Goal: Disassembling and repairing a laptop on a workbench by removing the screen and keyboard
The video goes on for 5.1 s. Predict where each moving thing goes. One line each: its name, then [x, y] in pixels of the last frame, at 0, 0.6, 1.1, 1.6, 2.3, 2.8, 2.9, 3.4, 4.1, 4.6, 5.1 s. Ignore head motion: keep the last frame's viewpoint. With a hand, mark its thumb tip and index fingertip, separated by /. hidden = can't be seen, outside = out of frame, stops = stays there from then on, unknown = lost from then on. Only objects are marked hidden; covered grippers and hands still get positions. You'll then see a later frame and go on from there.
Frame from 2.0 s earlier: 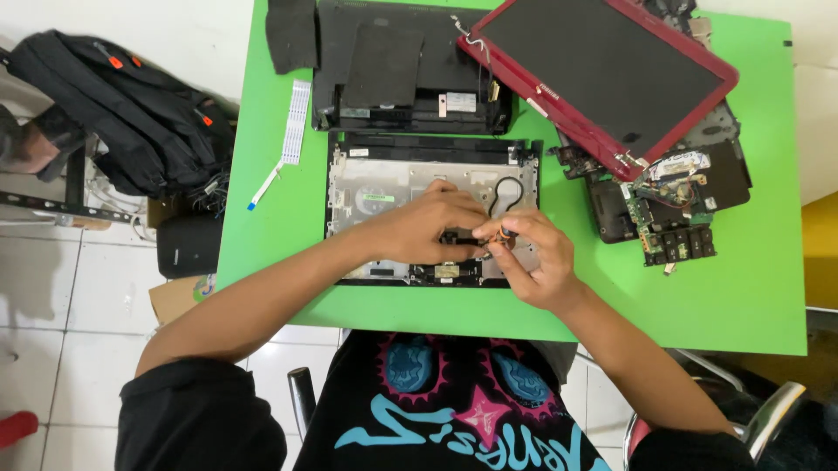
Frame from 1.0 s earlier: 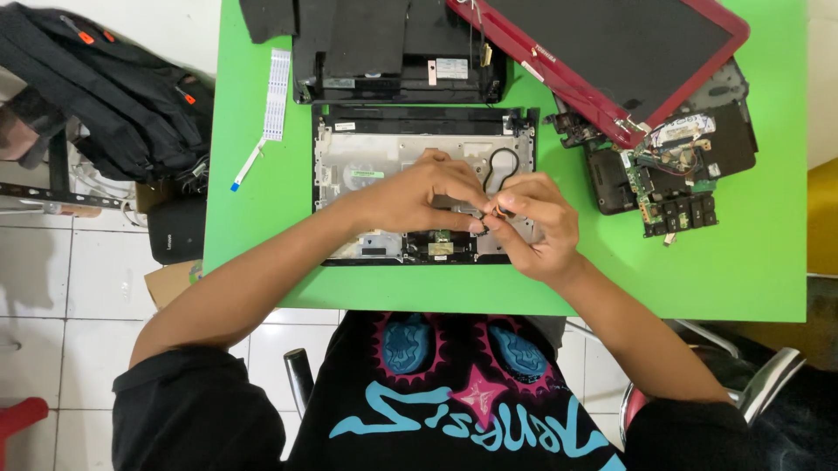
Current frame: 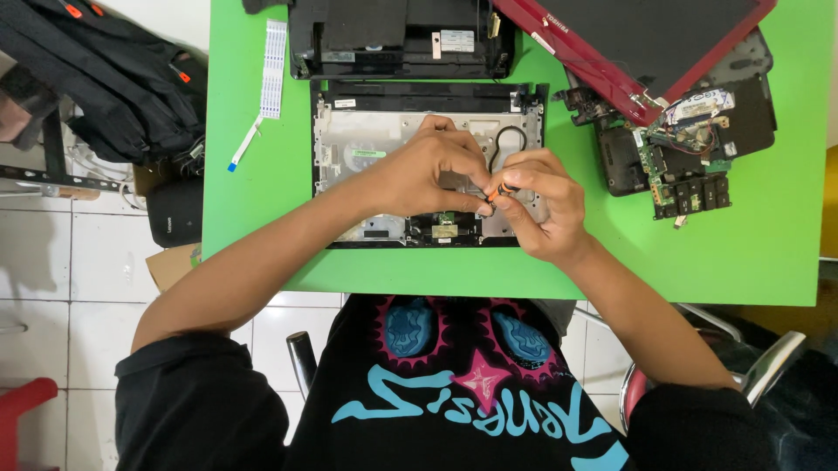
orange and black screwdriver: [499, 192] [499, 191] [500, 194] [504, 185] [493, 200] [499, 195] [498, 194] [512, 181] [510, 190] [493, 207] [494, 198]
left hand: [490, 214]/[491, 197] [492, 211]/[474, 194] [494, 211]/[479, 195] [495, 213]/[484, 190] [501, 224]/[484, 200] [504, 220]/[485, 199] [504, 218]/[483, 197] [494, 208]/[511, 199] [492, 215]/[495, 192] [484, 228]/[496, 208] [482, 217]/[492, 211]
right hand: [496, 199]/[504, 177] [505, 194]/[503, 176] [495, 202]/[509, 182] [501, 188]/[510, 168] [490, 204]/[497, 192] [498, 199]/[507, 181] [495, 198]/[504, 182] [497, 191]/[517, 167] [493, 201]/[518, 180] [481, 211]/[496, 200] [483, 201]/[496, 187]

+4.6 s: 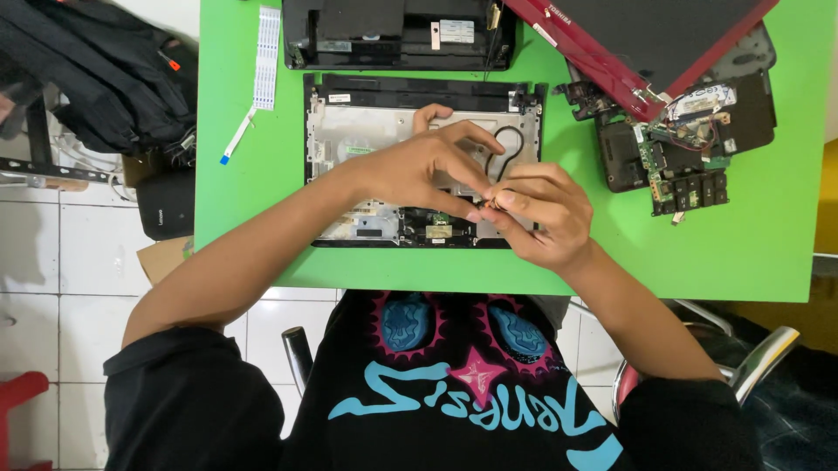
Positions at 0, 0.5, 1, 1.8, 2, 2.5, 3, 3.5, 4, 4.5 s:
orange and black screwdriver: [494, 203] [495, 194] [500, 192] [502, 193] [503, 197] [507, 198] [506, 193] [504, 194] [509, 195] [514, 186]
left hand: [484, 224]/[496, 203] [482, 213]/[492, 207] [485, 216]/[484, 202] [489, 225]/[481, 200] [489, 227]/[478, 201] [493, 219]/[479, 196] [494, 213]/[480, 194] [493, 211]/[494, 209] [497, 220]/[493, 205] [504, 215]/[489, 198]
right hand: [482, 207]/[498, 196] [484, 197]/[497, 183] [483, 198]/[502, 183] [482, 199]/[506, 185] [481, 202]/[504, 191] [482, 201]/[510, 188] [484, 197]/[509, 183] [485, 196]/[506, 182] [489, 206]/[511, 190] [491, 197]/[519, 178]

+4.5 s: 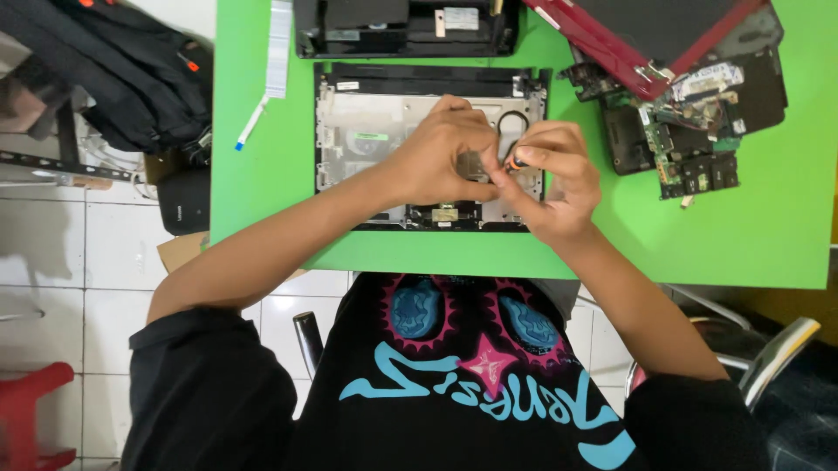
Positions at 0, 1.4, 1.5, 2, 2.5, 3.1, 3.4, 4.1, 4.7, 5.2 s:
orange and black screwdriver: [515, 162] [503, 174] [503, 174] [529, 144] [586, 119] [615, 102] [595, 104] [602, 104] [595, 109] [592, 114]
left hand: [507, 195]/[492, 178] [498, 200]/[492, 179] [498, 198]/[493, 178] [497, 176]/[500, 162] [479, 207]/[481, 197] [485, 198]/[481, 198] [482, 194]/[480, 198] [479, 200]/[477, 198] [479, 192]/[477, 201] [489, 155]/[485, 157]
right hand: [493, 175]/[519, 154] [496, 180]/[516, 165] [500, 182]/[515, 168] [515, 149]/[555, 113] [596, 104]/[647, 75] [612, 96]/[667, 65] [588, 101]/[629, 72] [594, 102]/[635, 73] [592, 103]/[632, 72] [591, 107]/[641, 71]

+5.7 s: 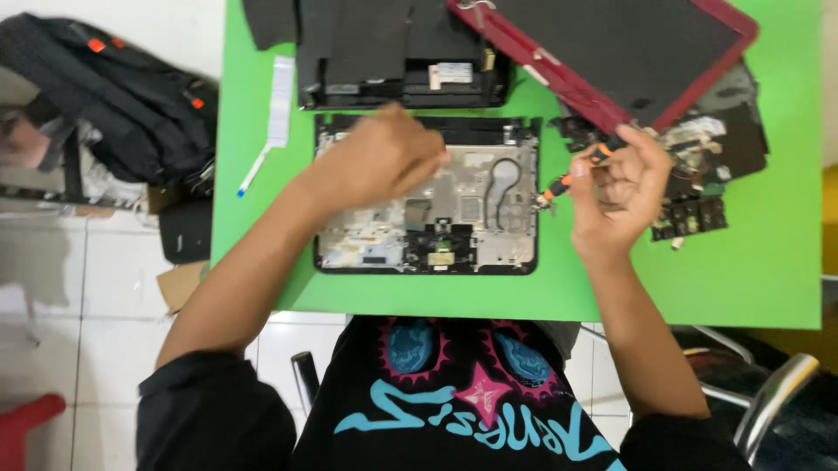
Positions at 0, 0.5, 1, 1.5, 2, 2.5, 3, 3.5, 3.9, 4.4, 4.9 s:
orange and black screwdriver: [576, 174] [573, 163] [480, 160] [471, 156] [470, 159] [462, 166] [462, 162] [460, 164] [544, 155] [585, 100] [536, 109]
left hand: [444, 164]/[418, 171] [425, 194]/[453, 148] [432, 191]/[447, 146] [425, 208]/[445, 145] [418, 223]/[445, 148] [435, 194]/[441, 148] [432, 236]/[443, 153] [439, 205]/[440, 144] [396, 164]/[408, 124] [407, 177]/[406, 128] [386, 103]/[391, 88]
right hand: [583, 163]/[629, 131] [579, 152]/[623, 118] [484, 149]/[516, 106] [464, 157]/[493, 117] [467, 155]/[496, 119] [452, 167]/[473, 135] [457, 165]/[481, 132] [454, 168]/[477, 147] [548, 140]/[589, 124] [555, 124]/[584, 140] [523, 134]/[534, 102]

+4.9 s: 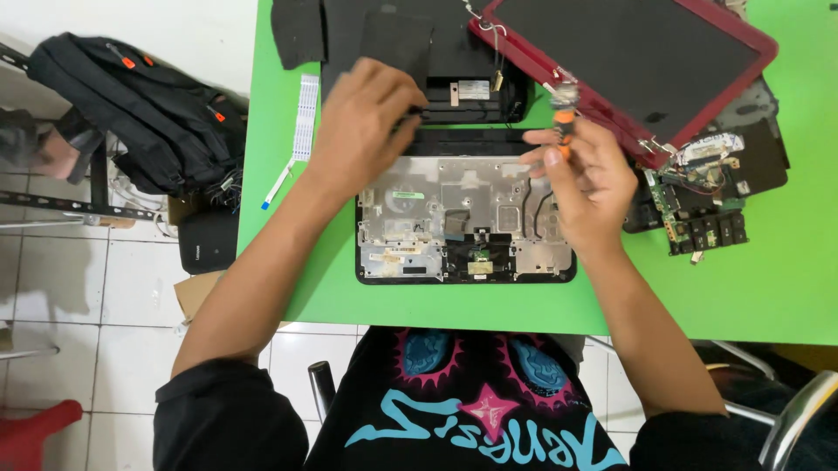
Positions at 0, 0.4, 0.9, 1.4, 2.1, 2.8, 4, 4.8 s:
orange and black screwdriver: [564, 128] [475, 185] [478, 193] [473, 203] [506, 185] [564, 171] [525, 177] [506, 130]
flat black rectangular sheet: [395, 55] [386, 95] [416, 133] [395, 152] [402, 158] [487, 110] [439, 178] [400, 59]
left hand: [416, 121]/[422, 108] [397, 97]/[415, 91] [437, 138]/[435, 118] [392, 118]/[386, 114] [411, 140]/[407, 114] [436, 139]/[430, 69] [388, 210]/[393, 175] [428, 211]/[413, 154]
right hand: [551, 151]/[561, 121] [488, 190]/[475, 175] [486, 205]/[472, 181] [484, 215]/[475, 199] [505, 197]/[499, 185] [560, 165]/[560, 171] [498, 158]/[505, 153] [476, 121]/[471, 106]

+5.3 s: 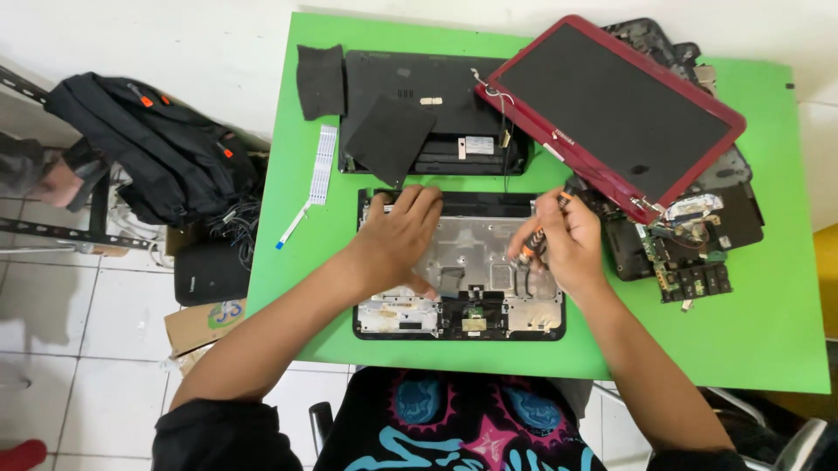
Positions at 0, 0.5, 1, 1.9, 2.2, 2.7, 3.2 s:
orange and black screwdriver: [543, 233] [569, 202] [564, 207] [570, 203] [547, 197] stops
black laptop palmrest frame with silver plate: [461, 266] [461, 266] [435, 270] [431, 279] stops
left hand: [428, 300]/[435, 206] [415, 298]/[419, 218] [396, 297]/[401, 224] [396, 303]/[397, 224] [399, 296]/[402, 226] [400, 306]/[410, 222] [446, 251]/[435, 220]
right hand: [549, 198]/[538, 212] [541, 211]/[562, 192] [546, 210]/[554, 196] [556, 202]/[554, 195] [538, 198]/[536, 191] [545, 194]/[542, 187] [541, 195]/[541, 196]

